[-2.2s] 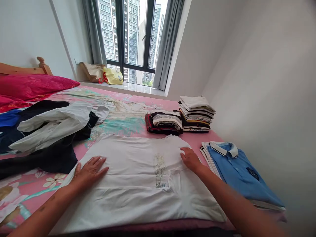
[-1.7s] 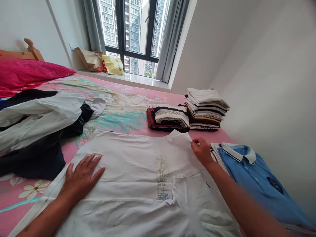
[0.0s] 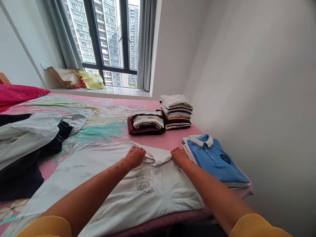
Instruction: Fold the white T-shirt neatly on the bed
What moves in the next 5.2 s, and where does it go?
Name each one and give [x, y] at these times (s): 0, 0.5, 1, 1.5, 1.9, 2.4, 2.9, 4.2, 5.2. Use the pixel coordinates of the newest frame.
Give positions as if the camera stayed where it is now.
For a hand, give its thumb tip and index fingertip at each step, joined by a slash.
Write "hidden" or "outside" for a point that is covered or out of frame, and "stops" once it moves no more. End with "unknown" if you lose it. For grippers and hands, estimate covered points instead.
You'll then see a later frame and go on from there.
white T-shirt: [122, 186] [120, 186] [122, 187] [122, 186] [121, 185] [122, 187] [115, 176] [119, 175] [120, 189]
left hand: [141, 156]/[142, 157] [141, 159]/[140, 158] [146, 158]/[144, 161] [140, 159]/[143, 159] [139, 150]/[141, 149] [149, 160]/[149, 154] [151, 164]/[147, 168] [145, 186]/[144, 190] [129, 165]/[138, 160]
right hand: [175, 155]/[172, 153] [176, 158]/[173, 157] [173, 160]/[173, 157] [172, 159]/[173, 157] [173, 159]/[173, 157] [173, 159]/[174, 157] [172, 160]/[174, 157] [176, 154]/[172, 152] [153, 170]/[154, 171]

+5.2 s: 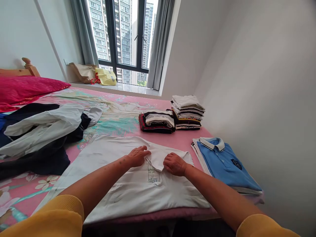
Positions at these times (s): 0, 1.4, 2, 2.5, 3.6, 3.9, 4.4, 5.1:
white T-shirt: [133, 178] [128, 175] [123, 175] [121, 187] [130, 184] [128, 185] [128, 182] [127, 181]
right hand: [165, 165]/[166, 165] [169, 145]/[169, 144] [175, 139]/[175, 138] [176, 175]/[176, 177] [149, 162]/[151, 153] [143, 158]/[143, 151] [142, 165]/[143, 153] [185, 152]/[183, 150]

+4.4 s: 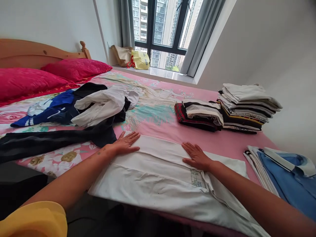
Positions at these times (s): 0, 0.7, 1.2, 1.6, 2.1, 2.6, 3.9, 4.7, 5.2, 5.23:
white T-shirt: [169, 174] [170, 174] [180, 160] [181, 167] [196, 174] [184, 168] [175, 166] [190, 175] [177, 170] [177, 170]
left hand: [140, 149]/[142, 137] [147, 145]/[149, 135] [221, 190]/[245, 187] [247, 210]/[249, 196] [273, 168]/[259, 168] [255, 200]/[258, 195] [237, 211]/[249, 206] [234, 194]/[242, 197] [218, 191]/[220, 198] [217, 191]/[219, 198]
right hand: [185, 161]/[183, 147] [248, 162]/[242, 158] [253, 165]/[249, 173] [251, 166]/[252, 176] [255, 182]/[250, 183] [234, 173]/[228, 159] [242, 162]/[245, 156] unknown

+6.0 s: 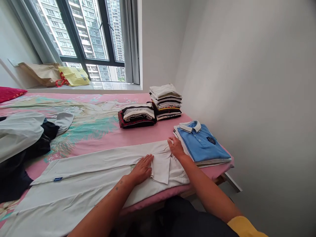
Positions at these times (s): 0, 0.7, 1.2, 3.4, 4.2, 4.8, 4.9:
white T-shirt: [111, 176] [109, 180] [110, 178] [116, 184] [111, 185] stops
left hand: [149, 168]/[153, 157] [151, 164]/[154, 157] [152, 167]/[158, 162] unknown
right hand: [168, 141]/[168, 140] [165, 171]/[171, 176] [173, 152]/[172, 155] [164, 160]/[164, 152] stops

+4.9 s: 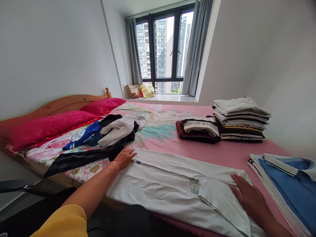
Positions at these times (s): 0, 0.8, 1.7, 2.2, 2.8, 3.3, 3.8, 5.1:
left hand: [131, 157]/[137, 155] [137, 158]/[140, 158] [140, 157]/[141, 153] [139, 165]/[143, 158] [130, 160]/[134, 157] [139, 166]/[147, 159] [151, 163]/[149, 166] [122, 163]/[120, 167]

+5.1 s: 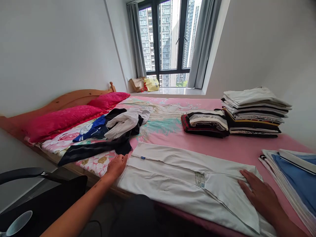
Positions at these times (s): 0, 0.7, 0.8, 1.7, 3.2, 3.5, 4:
left hand: [127, 155]/[125, 159] [128, 164]/[130, 163] [130, 163]/[131, 163] [149, 173]/[152, 174] [134, 151]/[128, 159] [134, 151]/[131, 158] [137, 149]/[135, 159]

